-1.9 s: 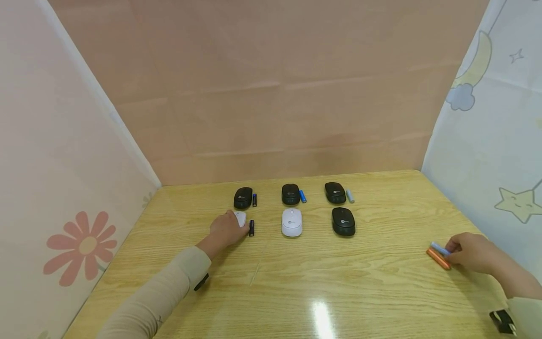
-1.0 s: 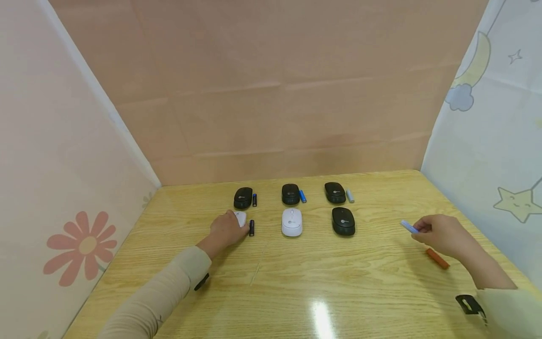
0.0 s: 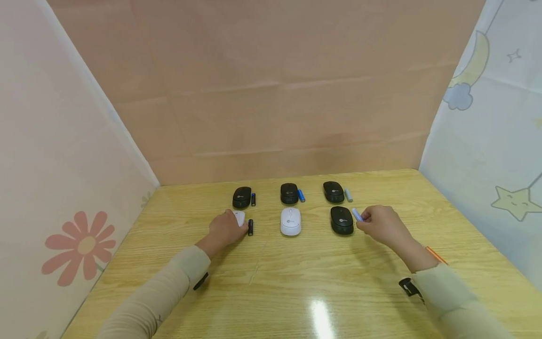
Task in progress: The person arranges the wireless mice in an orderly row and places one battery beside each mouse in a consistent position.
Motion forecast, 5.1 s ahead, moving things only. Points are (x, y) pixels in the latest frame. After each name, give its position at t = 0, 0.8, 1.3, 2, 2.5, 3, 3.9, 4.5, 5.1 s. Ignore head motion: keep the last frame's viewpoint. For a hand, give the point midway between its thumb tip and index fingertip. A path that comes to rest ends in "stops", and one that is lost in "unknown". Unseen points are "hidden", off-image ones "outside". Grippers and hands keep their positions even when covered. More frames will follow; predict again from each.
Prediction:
light blue battery: (357, 216) (326, 212) (311, 214) (306, 217) stops
right hand: (367, 227) (335, 224) (320, 224) (312, 224) stops

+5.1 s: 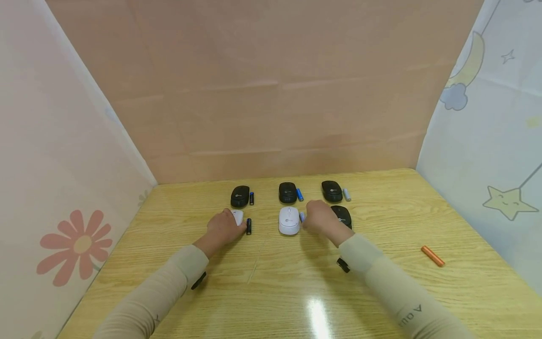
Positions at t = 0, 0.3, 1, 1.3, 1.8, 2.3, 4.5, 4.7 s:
right hand: (313, 225) (316, 222) (343, 221) (358, 219) (387, 224) (413, 232) unknown

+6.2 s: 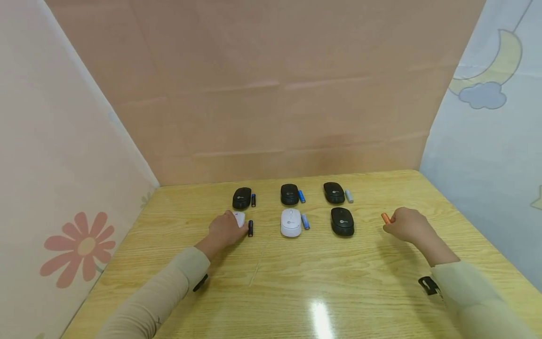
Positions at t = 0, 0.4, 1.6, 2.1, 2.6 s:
orange battery: (388, 221) (370, 219) (357, 219) stops
right hand: (400, 232) (382, 229) (368, 228) unknown

